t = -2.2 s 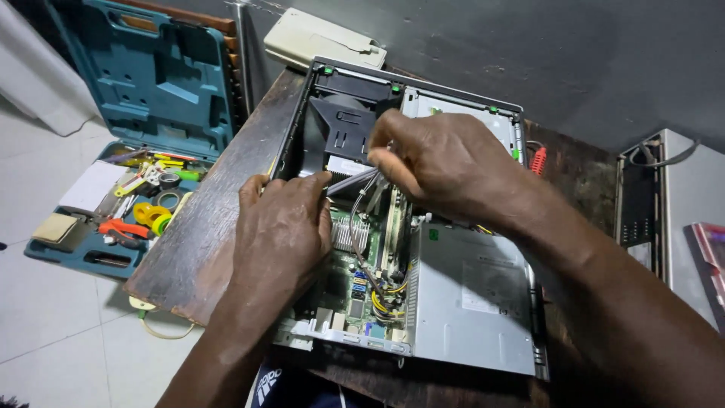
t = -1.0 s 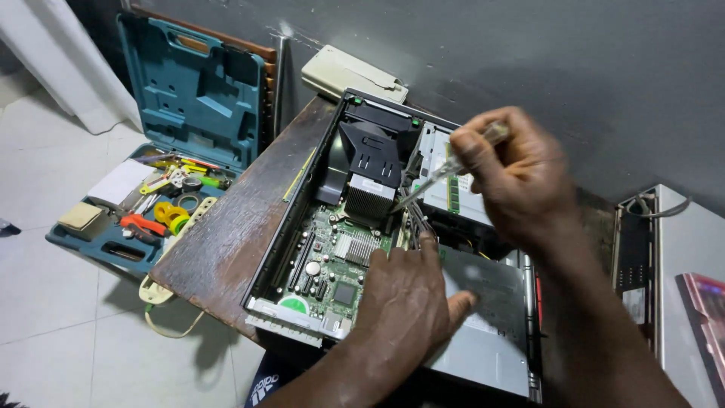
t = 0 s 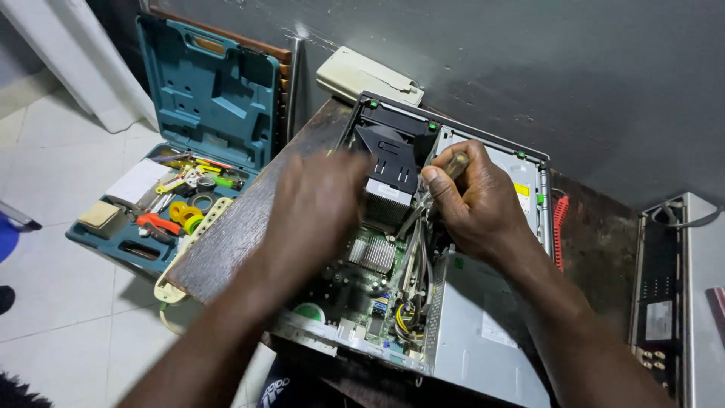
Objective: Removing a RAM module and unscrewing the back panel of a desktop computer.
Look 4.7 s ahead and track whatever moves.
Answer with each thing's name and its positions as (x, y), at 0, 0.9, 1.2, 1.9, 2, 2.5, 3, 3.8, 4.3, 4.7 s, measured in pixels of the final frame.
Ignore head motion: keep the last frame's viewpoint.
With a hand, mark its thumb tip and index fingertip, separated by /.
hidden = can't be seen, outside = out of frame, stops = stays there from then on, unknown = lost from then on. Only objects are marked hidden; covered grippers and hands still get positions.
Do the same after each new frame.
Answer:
clear-handled screwdriver: (431, 195) (428, 191) (427, 196) (425, 200) (424, 201) (421, 203) (418, 195) (412, 199) (412, 199) (419, 200)
left hand: (353, 199)/(372, 181) (357, 146)/(364, 130) (356, 144)/(362, 128) (355, 134)/(356, 123) (354, 133)/(357, 123) (354, 132)/(357, 123) (353, 134)/(355, 125) (368, 181)/(355, 168) (522, 368)/(443, 274) (514, 369)/(442, 279)
right hand: (431, 169)/(438, 166) (433, 166)/(443, 161) (432, 173)/(438, 165) (428, 185)/(439, 160) (429, 186)/(438, 164) (428, 189)/(437, 175) (420, 190)/(427, 155) (407, 193)/(405, 143) (419, 197)/(416, 160) (432, 197)/(431, 156)

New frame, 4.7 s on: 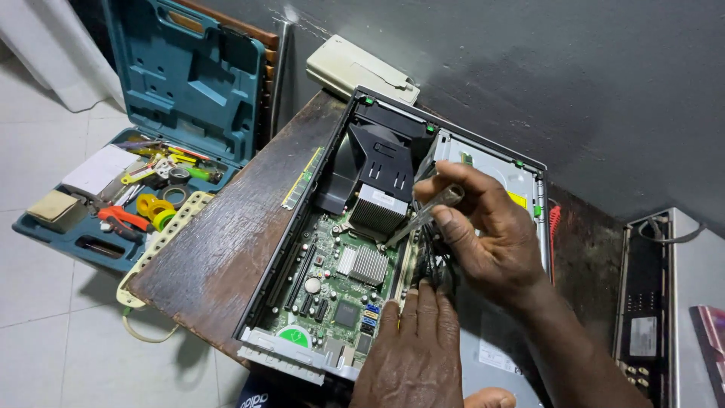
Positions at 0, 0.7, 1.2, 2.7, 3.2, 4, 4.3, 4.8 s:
clear-handled screwdriver: (424, 215) (424, 216) (427, 213) (424, 210) (426, 216) (443, 213) stops
left hand: (513, 396)/(439, 296) (506, 398)/(442, 290) (509, 395)/(442, 292) (444, 323)/(435, 311) (444, 322)/(439, 300) (446, 327)/(443, 302) (449, 325)/(443, 304) (450, 328)/(445, 298)
right hand: (439, 213)/(440, 168) (434, 209)/(436, 169) (438, 208)/(447, 165) (430, 208)/(434, 170) (434, 199)/(439, 176) (456, 206)/(437, 173) (453, 211)/(440, 178) (461, 213)/(438, 181)

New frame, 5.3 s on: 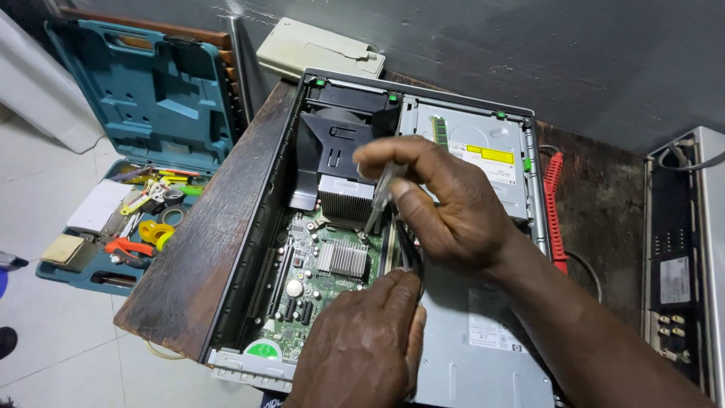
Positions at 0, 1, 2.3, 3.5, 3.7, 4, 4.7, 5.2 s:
clear-handled screwdriver: (383, 194) (384, 203) (376, 200) (294, 185) (295, 185) (293, 186) (287, 194) (290, 203)
left hand: (424, 314)/(417, 289) (335, 239)/(348, 198) (341, 211)/(358, 132) (230, 269)/(240, 224) stops
right hand: (390, 187)/(366, 150) (385, 190)/(370, 155) (390, 184)/(372, 150) (292, 165)/(291, 124) (294, 162)/(295, 122) (292, 165)/(292, 126) (271, 174)/(269, 130) (272, 177)/(260, 146)

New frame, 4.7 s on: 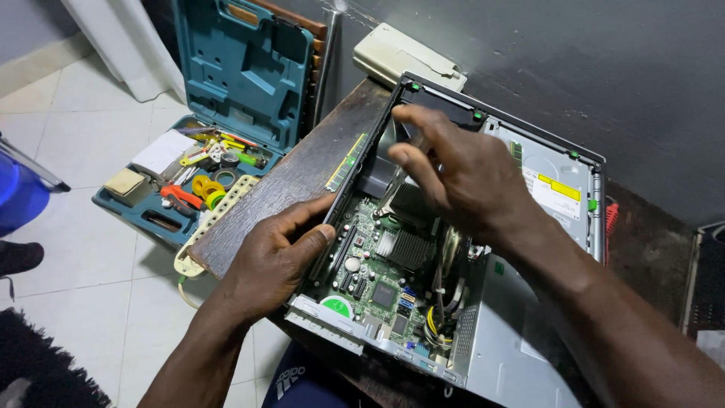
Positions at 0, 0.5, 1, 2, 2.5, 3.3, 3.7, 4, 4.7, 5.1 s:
open desktop computer case: (453, 243) (453, 243) (453, 243) (453, 243) (453, 243) (453, 243) (453, 243) (457, 243) (477, 257) (473, 254)
clear-handled screwdriver: (402, 175) (396, 184) (399, 178) (397, 181) (403, 171) (402, 366) (448, 312) (431, 335) (465, 360) (458, 364)
left hand: (331, 230)/(338, 196) (331, 228)/(341, 196) (331, 230)/(339, 195) (331, 230)/(341, 197) (325, 221)/(340, 202) (315, 230)/(333, 223) (340, 211)/(354, 190) (349, 198)/(352, 165) (339, 204)/(369, 222) (341, 206)/(357, 228)
right hand: (399, 153)/(400, 115) (389, 157)/(382, 128) (389, 137)/(411, 128) (393, 156)/(398, 141) (389, 153)/(411, 139) (361, 345)/(356, 336) (346, 360)/(358, 300) (341, 353)/(368, 333) (359, 373)/(388, 356) (345, 379)/(377, 352)

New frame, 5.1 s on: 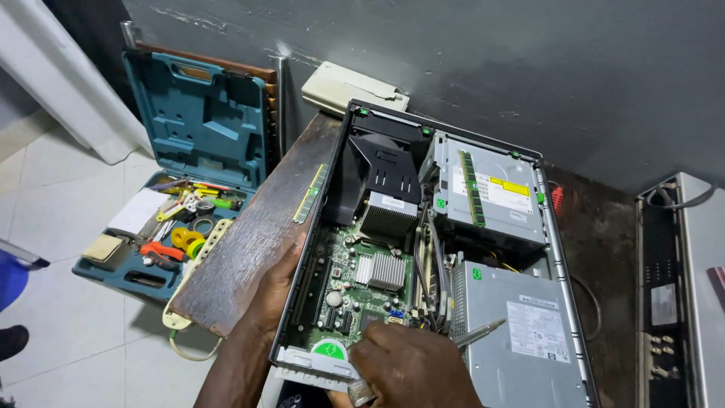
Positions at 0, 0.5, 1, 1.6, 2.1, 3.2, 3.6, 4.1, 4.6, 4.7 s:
open desktop computer case: (433, 256) (427, 258) (424, 261) (424, 257) (424, 257) (424, 257) (424, 257) (437, 262) (454, 238) (457, 236)
clear-handled screwdriver: (425, 359) (416, 359) (408, 355) (456, 313) (385, 224) (397, 232) (625, 253) hidden hidden hidden
left hand: (305, 236)/(324, 253) (301, 240)/(312, 219) (296, 239)/(310, 217) (277, 305)/(290, 277) (332, 383)/(340, 335) (348, 387)/(343, 321) (343, 379)/(327, 321) (356, 401)/(342, 337) (356, 322)/(336, 242) (360, 291)/(345, 212)
right hand: (323, 392)/(355, 363) (329, 382)/(361, 373) (330, 383)/(353, 365) (427, 303)/(413, 285) (384, 197)/(379, 188) (392, 195)/(394, 169) (655, 174)/(623, 166) (609, 381)/(573, 394) (596, 396)/(595, 341) (617, 386)/(606, 342)

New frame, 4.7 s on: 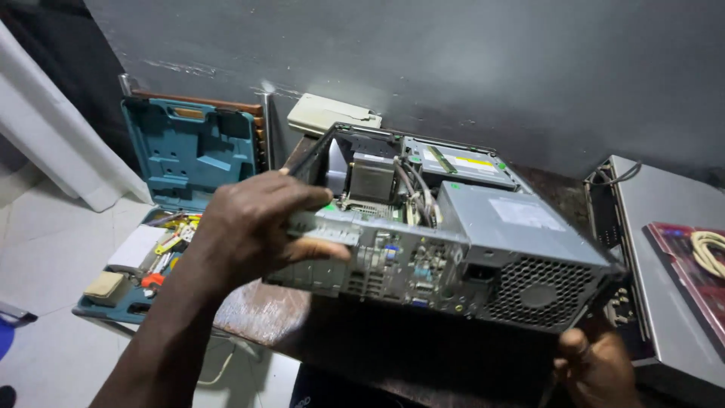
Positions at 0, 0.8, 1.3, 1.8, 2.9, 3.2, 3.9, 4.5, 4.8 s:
open desktop computer case: (425, 227) (432, 197) (441, 198) (435, 192) (418, 190) (415, 190) (403, 196) stops
left hand: (342, 260)/(324, 202) (342, 186)/(335, 131) (348, 182)/(333, 133) (349, 180)/(338, 132) (338, 187)/(330, 131) (337, 188)/(330, 135) (332, 188)/(328, 139) (336, 185)/(332, 136) (327, 189)/(320, 141)
right hand: (569, 331)/(561, 302) (535, 285)/(556, 258) (548, 284)/(571, 256) (539, 284)/(565, 251) (530, 287)/(555, 264) (532, 291)/(554, 262) (518, 286)/(550, 253) (519, 287)/(552, 245) (517, 290)/(547, 252)

